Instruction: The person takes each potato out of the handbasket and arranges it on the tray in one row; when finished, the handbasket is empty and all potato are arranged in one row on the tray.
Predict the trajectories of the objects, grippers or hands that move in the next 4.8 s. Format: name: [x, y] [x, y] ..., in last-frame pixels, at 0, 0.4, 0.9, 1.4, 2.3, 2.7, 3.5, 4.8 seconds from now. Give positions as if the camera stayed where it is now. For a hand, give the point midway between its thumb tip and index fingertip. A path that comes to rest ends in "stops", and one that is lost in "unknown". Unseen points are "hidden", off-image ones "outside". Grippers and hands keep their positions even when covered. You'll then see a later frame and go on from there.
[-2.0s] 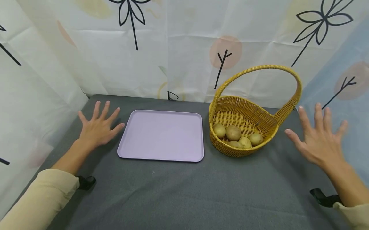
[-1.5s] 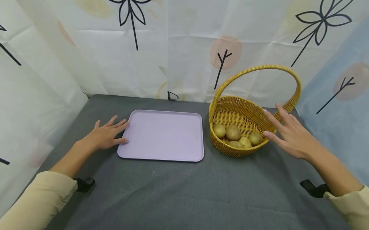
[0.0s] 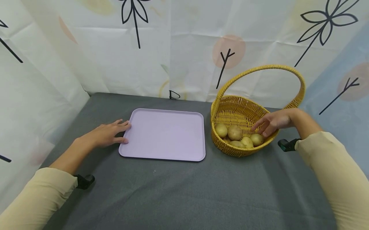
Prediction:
small oval potato: [257, 139] [257, 139] [254, 141] [253, 142] [224, 120] [201, 127] [159, 139] [137, 146]
right hand: [256, 133] [255, 135] [253, 138] [252, 142] [222, 122] [200, 127] [156, 141] [145, 147]

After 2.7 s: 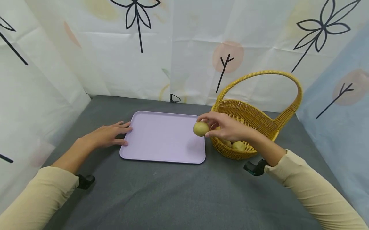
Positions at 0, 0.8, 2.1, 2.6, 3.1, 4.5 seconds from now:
small oval potato: [201, 129] [160, 141] [138, 148] stops
right hand: [201, 129] [158, 143] [147, 149] [202, 144] [233, 140] [240, 147]

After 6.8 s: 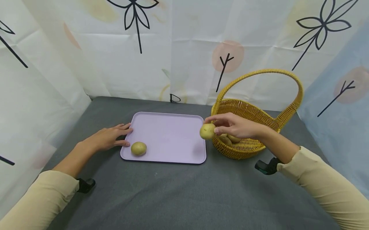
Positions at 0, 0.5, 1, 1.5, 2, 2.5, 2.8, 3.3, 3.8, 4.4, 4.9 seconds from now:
small yellow potato: [208, 131] [176, 142] [158, 148] [151, 151] [154, 153] stops
right hand: [208, 128] [175, 139] [155, 144] [149, 147] [153, 144] [180, 143] [208, 135] [231, 123] [234, 126] [234, 132] [233, 132]

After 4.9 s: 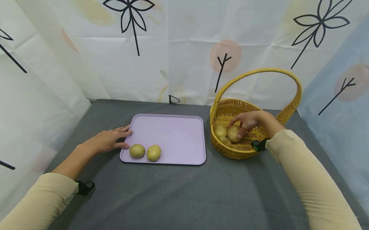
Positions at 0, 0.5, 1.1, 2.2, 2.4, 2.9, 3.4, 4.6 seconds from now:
large brown potato: [234, 134] [235, 132] [234, 128] [173, 154] [169, 152] stops
right hand: [232, 133] [232, 130] [231, 127] [170, 153] [167, 149] [167, 149] [175, 146] [224, 139]

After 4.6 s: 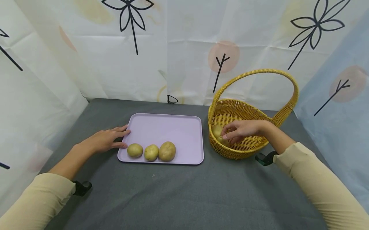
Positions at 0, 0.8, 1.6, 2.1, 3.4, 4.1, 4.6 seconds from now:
elongated brownish potato: [224, 141] [224, 141] [223, 142] [223, 140] [188, 150] [181, 154] [180, 154]
right hand: [222, 138] [226, 143] [227, 147] [223, 142] [186, 146] [182, 153] [181, 153]

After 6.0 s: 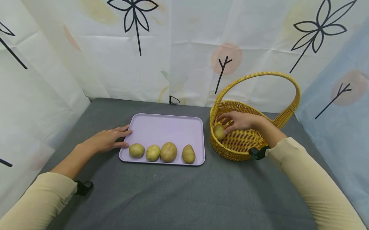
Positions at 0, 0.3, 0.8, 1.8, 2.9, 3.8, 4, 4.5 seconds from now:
elongated brownish potato: [189, 154] [189, 154] [189, 154] [189, 154] [189, 154] [189, 154] [189, 154] [198, 155]
round yellow potato: [220, 132] [220, 132] [219, 131] [224, 130] [196, 141] [182, 149] stops
right hand: [220, 127] [220, 129] [218, 130] [222, 129] [193, 140] [179, 146] [179, 148] [187, 151]

